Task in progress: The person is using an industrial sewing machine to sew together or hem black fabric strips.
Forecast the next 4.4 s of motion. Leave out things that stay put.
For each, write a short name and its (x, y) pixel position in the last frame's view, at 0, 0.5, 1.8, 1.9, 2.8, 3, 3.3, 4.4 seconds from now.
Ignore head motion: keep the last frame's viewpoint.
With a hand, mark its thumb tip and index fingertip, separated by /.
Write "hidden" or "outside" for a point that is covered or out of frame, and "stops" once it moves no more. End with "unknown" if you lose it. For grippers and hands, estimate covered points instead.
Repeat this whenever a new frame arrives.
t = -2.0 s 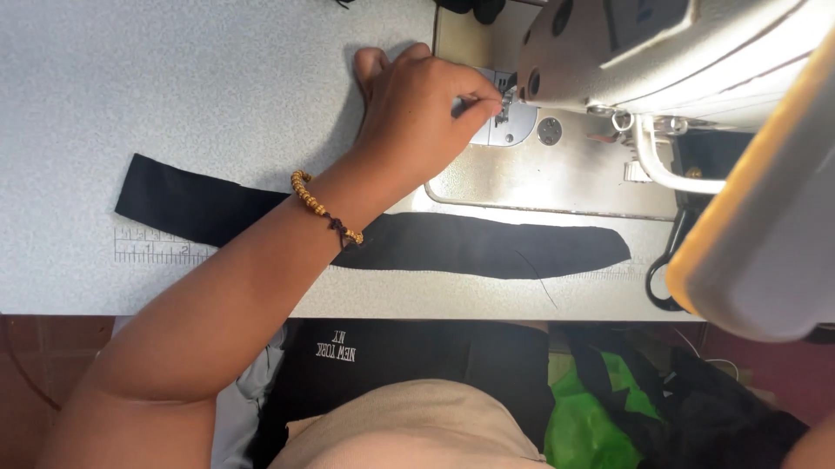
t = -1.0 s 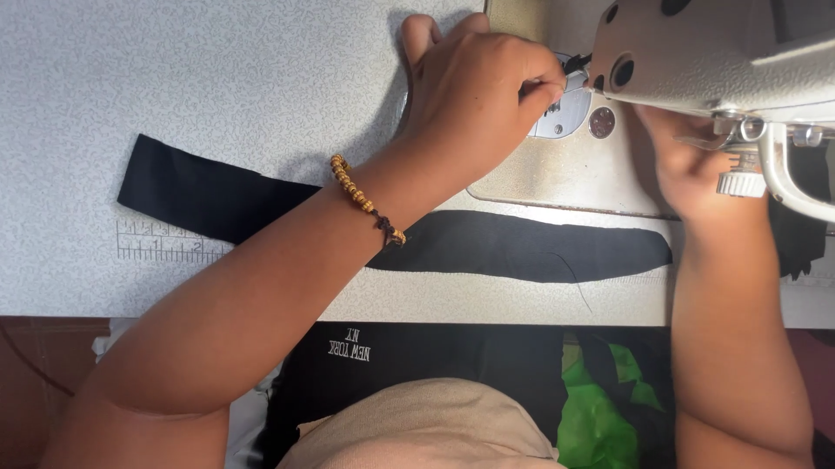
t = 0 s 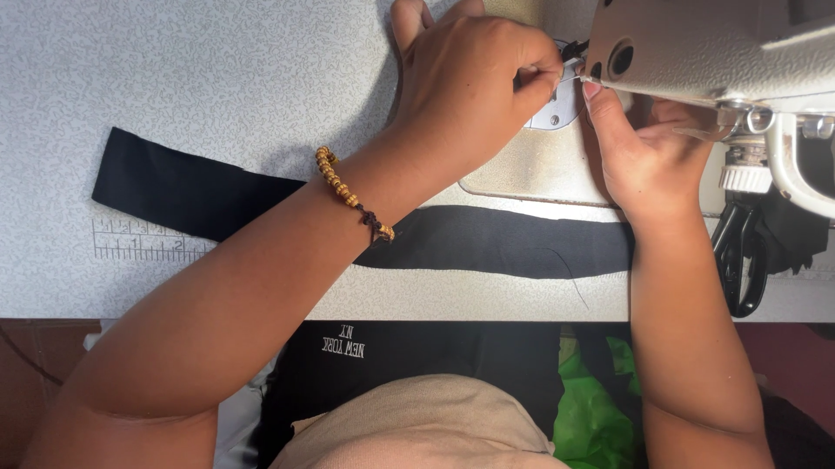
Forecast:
black fabric strip: hidden hidden hidden hidden hidden (821, 186) outside outside
left hand: (547, 67)/(546, 94) (551, 65)/(554, 92) (561, 122)/(542, 10) (555, 121)/(540, 10) (544, 235)/(519, 230) (504, 289)/(482, 178) (477, 286)/(445, 174) outside
right hand: (594, 81)/(610, 56) (567, 86)/(572, 78) (551, 173)/(565, 194) (553, 172)/(562, 187) outside outside outside outside

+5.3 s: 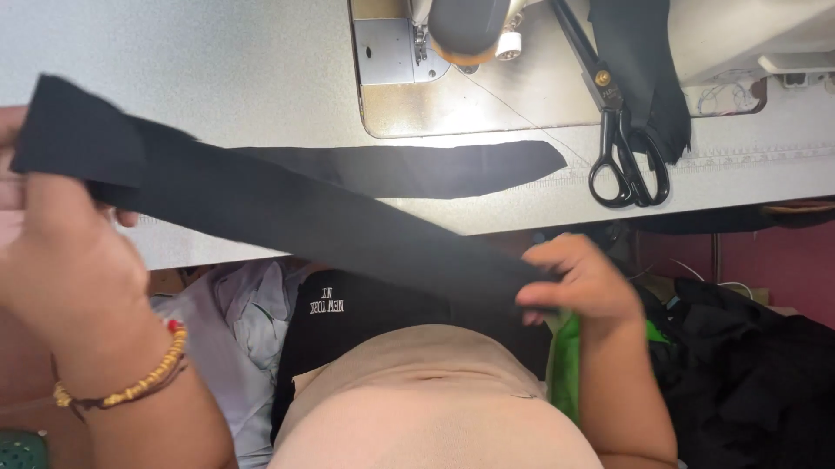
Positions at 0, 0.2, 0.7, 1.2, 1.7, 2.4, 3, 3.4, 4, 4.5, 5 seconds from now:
black fabric strip: (352, 169) (352, 169) (352, 169) (352, 169) (352, 169) (352, 169) (313, 185) (350, 278) (393, 377) (316, 247) (220, 146)
black fabric strip: (294, 215) (331, 181) (335, 172) (318, 171) (325, 211) (322, 198) (313, 187) (349, 278) (391, 381) (316, 248) (220, 146)
left hand: (68, 115)/(69, 123) (103, 132)/(94, 155) (112, 162)/(82, 137) (395, 265)/(366, 163) (342, 250)/(329, 219) (307, 208)/(306, 195) (407, 267)/(390, 183) (368, 296)/(398, 274) (387, 366)/(367, 383) (215, 275)/(253, 243) (297, 131)/(298, 75)
right hand: (516, 298)/(523, 296) (561, 197)/(563, 204) (531, 161)/(552, 145) (488, 247)/(520, 175) (522, 221)/(528, 193) (540, 190)/(550, 200) (477, 245)/(493, 179) (569, 247)/(557, 236) (436, 359)/(408, 322) (486, 220)/(511, 187) (457, 208)/(476, 171)

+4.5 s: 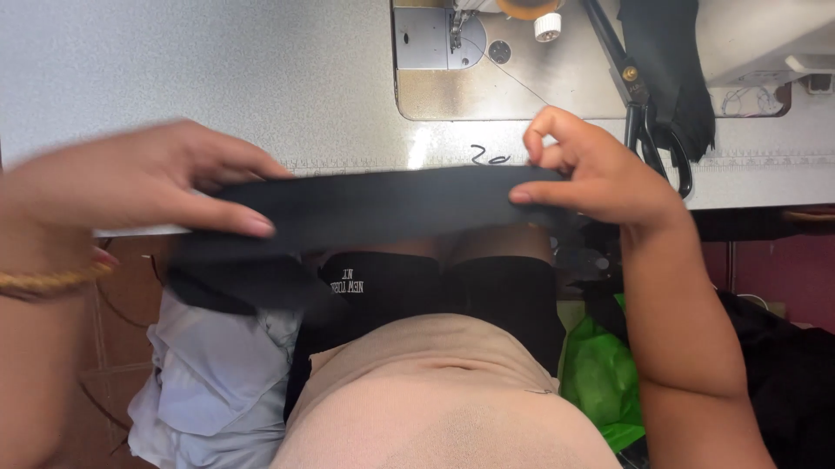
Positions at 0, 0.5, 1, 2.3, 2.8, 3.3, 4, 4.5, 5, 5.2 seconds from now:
black fabric strip: (352, 215) (269, 114) (305, 116) (242, 109) (247, 108) (249, 103) (247, 107) (257, 108) stops
black fabric strip: (352, 215) (269, 115) (303, 118) (242, 110) (247, 109) (249, 104) (247, 108) (258, 108) stops
left hand: (263, 227)/(296, 205) (339, 109)/(345, 55) (508, 154)/(499, 139) (443, 53)/(435, 64) (443, 40)/(439, 45) (450, 43)/(440, 33) (447, 49)/(433, 38) (449, 48)/(429, 39) (411, 44)/(400, 19) (434, 37)/(403, 18)
right hand: (516, 198)/(543, 165) (487, 188)/(508, 153) (525, 168)/(556, 142) (480, 62)/(490, 48) (488, 33)/(494, 37) (802, 108)/(797, 123) (795, 124)/(781, 155) (785, 100)/(798, 69) stops

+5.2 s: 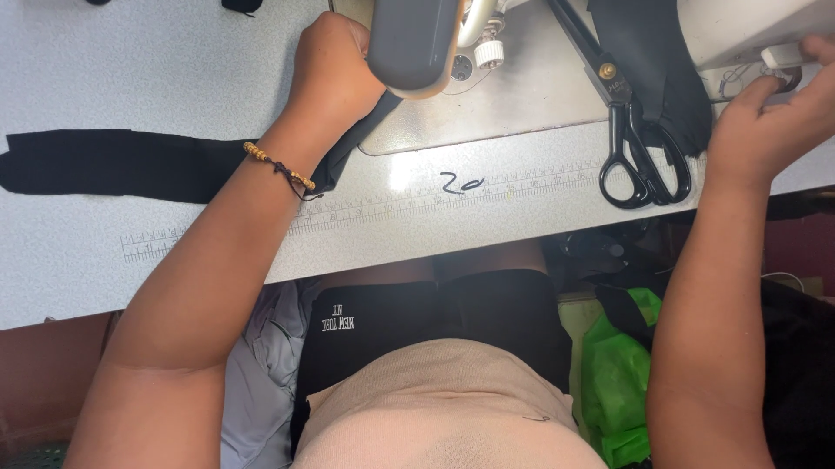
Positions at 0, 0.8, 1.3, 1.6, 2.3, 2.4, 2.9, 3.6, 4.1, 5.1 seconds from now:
black fabric strip: (209, 172) (219, 177) (271, 183) (281, 180) (321, 209) (333, 236) (395, 249) (412, 247) (401, 251) (406, 176)
black fabric strip: (209, 172) (219, 177) (271, 183) (281, 180) (321, 209) (333, 236) (423, 221) (421, 246) (404, 251) (406, 176)
left hand: (384, 67)/(341, 59) (375, 102)/(346, 72) (388, 98)/(388, 75) (389, 94)/(390, 71) (386, 93)/(383, 62) (386, 120)/(368, 89) (410, 316)/(388, 258) (409, 311)/(413, 284) (400, 312)/(392, 281) (406, 134)/(394, 74)
right hand: (786, 87)/(806, 47) (405, 123)/(393, 116) (400, 125)/(385, 113) (400, 122)/(390, 111) (412, 105)/(421, 108) (414, 102)/(425, 113) (455, 213)/(465, 199) (446, 340)/(441, 361) (439, 288)/(436, 271) (437, 236)/(419, 228)

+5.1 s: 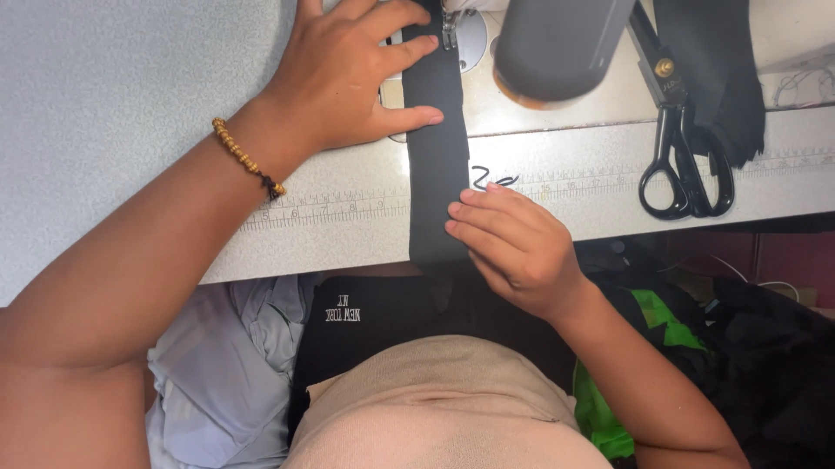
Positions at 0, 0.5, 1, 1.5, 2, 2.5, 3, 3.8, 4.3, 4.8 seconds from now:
black fabric strip: (437, 163) (438, 179) (443, 193) (442, 194) (432, 180) (429, 130) (427, 123) (439, 173) (435, 178) (436, 160)
black fabric strip: (437, 163) (438, 179) (443, 193) (442, 194) (432, 180) (429, 130) (427, 123) (439, 173) (435, 178) (436, 160)
left hand: (438, 114)/(430, 43) (417, 282)/(379, 310) (419, 270)/(428, 269) (425, 276)/(434, 279) (440, 220)/(442, 166) (437, 175)/(426, 90) (421, 48)/(361, 15) (442, 276)/(446, 272) (431, 272)/(443, 283) (432, 198)/(419, 178)
right hand: (470, 234)/(450, 223) (472, 297)/(486, 280) (467, 313)/(491, 300) (484, 277)/(481, 270) (456, 292)/(442, 284) (454, 235)/(440, 223) (448, 112)/(431, 105) (450, 284)/(483, 264) (482, 266)/(484, 267) (468, 290)/(455, 282)

